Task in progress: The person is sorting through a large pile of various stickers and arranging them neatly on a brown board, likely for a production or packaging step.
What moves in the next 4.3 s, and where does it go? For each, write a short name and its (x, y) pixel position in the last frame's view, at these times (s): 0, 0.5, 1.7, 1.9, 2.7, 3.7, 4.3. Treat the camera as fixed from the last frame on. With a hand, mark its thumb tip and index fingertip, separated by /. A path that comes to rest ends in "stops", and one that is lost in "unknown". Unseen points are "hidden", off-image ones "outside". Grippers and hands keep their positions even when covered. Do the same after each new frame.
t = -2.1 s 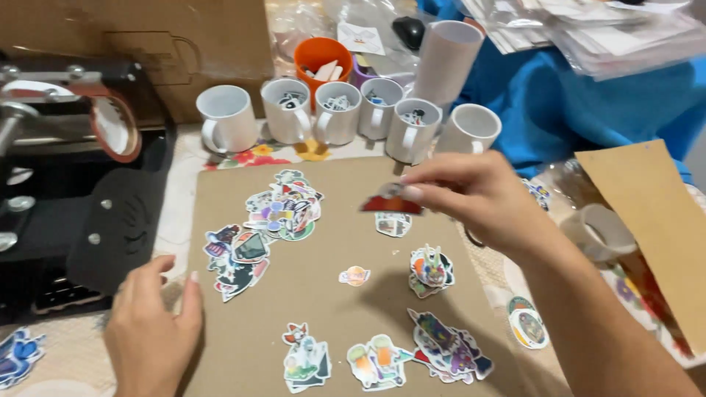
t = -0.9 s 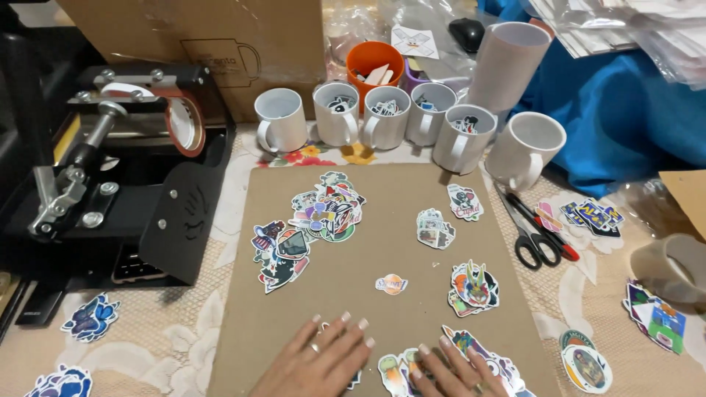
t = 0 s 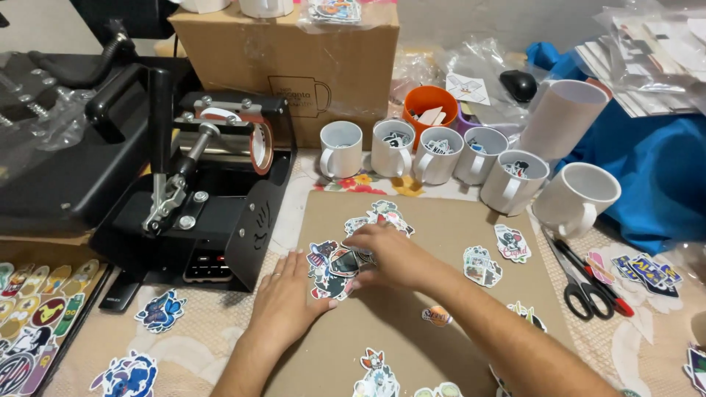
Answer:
dark gray-green sticker: (344, 261) (342, 256) (380, 388) (374, 392) (373, 386) (377, 392) (377, 392)
left hand: (334, 303)/(300, 251) (334, 290)/(318, 252) (378, 375)/(369, 382) (371, 380)/(359, 385) (370, 373)/(360, 379) (317, 266)/(317, 242) (336, 294)/(311, 241)
right hand: (351, 292)/(344, 244) (351, 277)/(345, 244) (530, 323)/(530, 311) (586, 304)/(585, 299) (583, 306)/(583, 302) (413, 295)/(408, 277) (350, 263)/(337, 237)

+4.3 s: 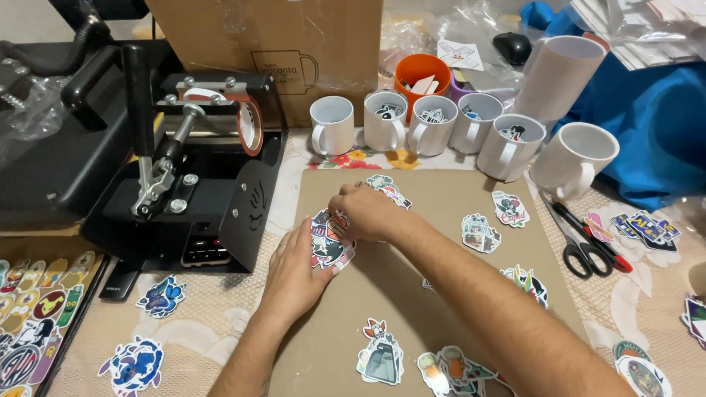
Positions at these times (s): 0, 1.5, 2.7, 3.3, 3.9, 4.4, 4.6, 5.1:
bandaged heart sticker: (339, 224) (456, 373) stops
purple and yellow sticker with round shapes: (369, 215) (369, 215) (362, 215) (369, 256) (377, 261) (379, 263) (383, 257) (665, 314)
Hornets logo sticker: hidden hidden hidden (390, 270) (381, 282) (379, 280) (378, 272) (416, 277)
left hand: (335, 270)/(307, 219) (337, 269)/(312, 220) (331, 268)/(313, 222) (376, 276)/(380, 259) (369, 269)/(378, 259) (371, 269)/(377, 262) (368, 266)/(373, 257) (403, 273)/(412, 277)
right hand: (348, 239)/(334, 215) (458, 361)/(443, 341) (370, 203)/(368, 198) (381, 243)/(382, 243) (388, 275)/(377, 248) (378, 273)/(371, 254) (389, 266)/(396, 267) (659, 305)/(661, 276)

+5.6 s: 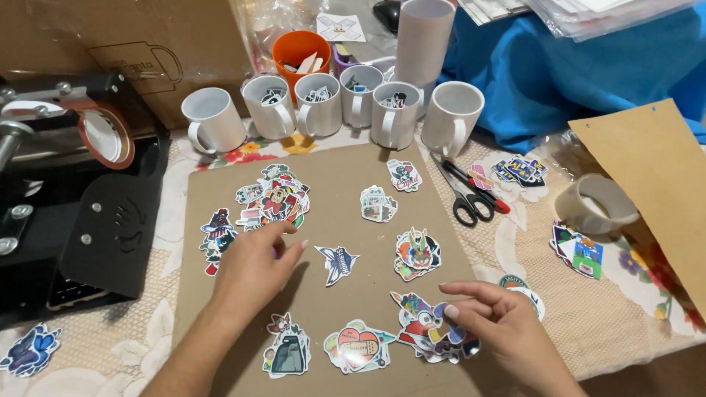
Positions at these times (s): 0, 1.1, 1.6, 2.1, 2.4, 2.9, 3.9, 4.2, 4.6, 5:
purple and yellow sticker with round shapes: (446, 326) (423, 323) (415, 315) (418, 334) stops
purple pencil sticker: hidden (276, 264) (276, 264) (276, 264) (276, 264) (270, 265) (281, 282) (325, 287) (375, 347) (373, 342)
left hand: (302, 245)/(294, 235) (257, 266)/(267, 249) (248, 259)/(252, 250) (215, 255)/(228, 243) (209, 254)/(220, 241) (272, 287)/(259, 271) (257, 273)/(257, 267) (235, 255)/(244, 249) (224, 250)/(237, 235) (198, 255)/(210, 233)
right hand: (450, 310)/(439, 291) (420, 324)/(417, 316) (413, 319)/(413, 307) (280, 264)/(260, 260) (280, 254)/(265, 253) (271, 257)/(265, 246) (274, 280)/(276, 263) (312, 275)/(313, 263) (361, 340)/(360, 324) (293, 252)/(287, 238)

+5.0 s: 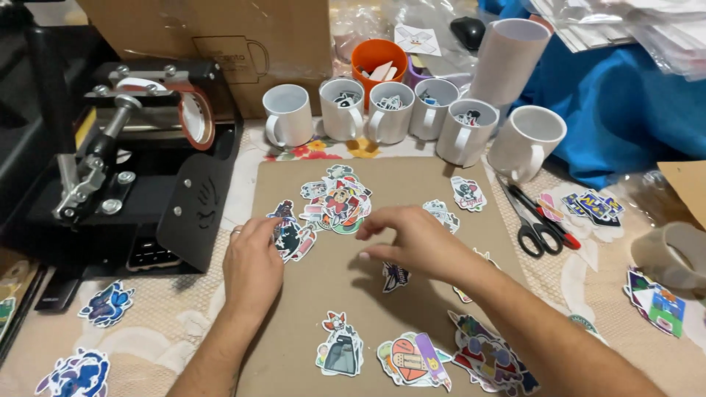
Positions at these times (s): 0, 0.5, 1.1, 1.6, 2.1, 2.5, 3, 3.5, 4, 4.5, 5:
black cat-like character sticker: (289, 239) (289, 239) (279, 224) (394, 245) (482, 346) hidden hidden hidden hidden (483, 346) (483, 346)
dark figure with striped top hat sticker: (282, 213) (276, 224) (269, 237) (314, 244) (344, 273) (355, 299) (376, 262) (364, 296) (362, 286) (542, 217) (538, 198)
left hand: (268, 242)/(281, 223) (294, 273)/(265, 215) (287, 240)/(274, 214) (311, 250)/(308, 232) (342, 277)/(337, 268) (354, 293)/(361, 282) (349, 283)/(353, 290) (344, 282)/(342, 292) (346, 271)/(345, 284) (331, 258)/(333, 268) (315, 252)/(320, 261)
right hand: (366, 254)/(361, 239) (297, 255)/(283, 211) (280, 230)/(278, 221) (392, 242)/(385, 232) (495, 350)/(499, 322) (372, 306)/(376, 283) (381, 275)/(385, 263) (368, 309)/(370, 286) (386, 273)/(380, 268) (556, 209)/(562, 191) (555, 194)/(558, 192)

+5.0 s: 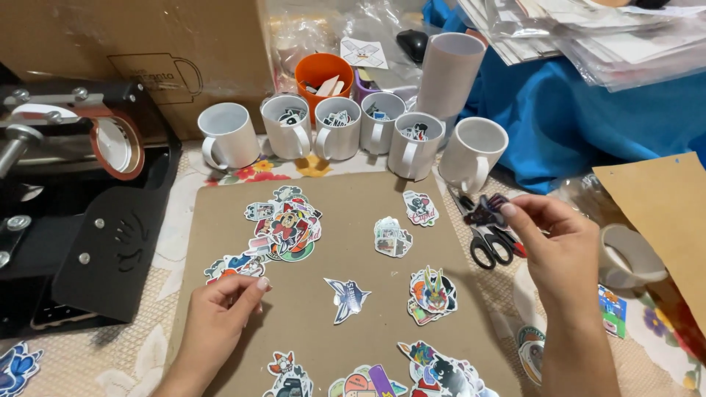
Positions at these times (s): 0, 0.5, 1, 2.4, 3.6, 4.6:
dark figure with striped top hat sticker: (491, 210) (662, 191) outside (545, 354) stops
purple cartoon group sticker: hidden hidden hidden (593, 281) (596, 290) (604, 297)
blue and green Adventure Time sticker: (612, 312) (612, 312) (612, 312) (612, 312) hidden (335, 325)
small stack of assorted stickers: (590, 295) (590, 295) (590, 295) (590, 295) hidden (312, 333)
left hand: (264, 283)/(270, 292) (261, 283)/(268, 290) (258, 278)/(259, 282) (258, 277)/(259, 280) (255, 276)/(256, 280) (323, 316)/(363, 295)
right hand: (505, 207)/(508, 204) (683, 196)/(685, 194) outside (544, 347)/(547, 336) (624, 313)/(621, 284) (563, 301)/(585, 271)

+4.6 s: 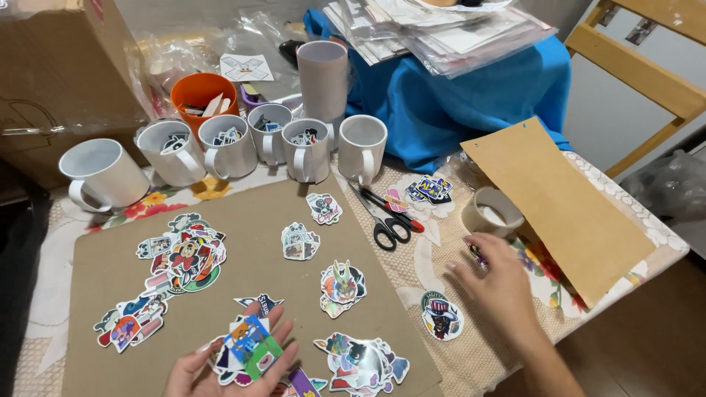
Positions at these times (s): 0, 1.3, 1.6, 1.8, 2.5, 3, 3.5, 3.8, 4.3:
purple cartoon group sticker: (478, 255) (319, 376) outside outside (360, 289) (391, 307) (373, 305) (346, 286) (342, 313)
blue and green Adventure Time sticker: (255, 346) (284, 391) outside outside outside outside outside outside outside
small stack of assorted stickers: (229, 362) outside outside outside outside outside outside outside outside
left hand: (214, 342)/(259, 310) (258, 394)/(272, 377) outside outside outside/(280, 391) outside/(269, 374) outside/(277, 385) outside outside/(270, 396)

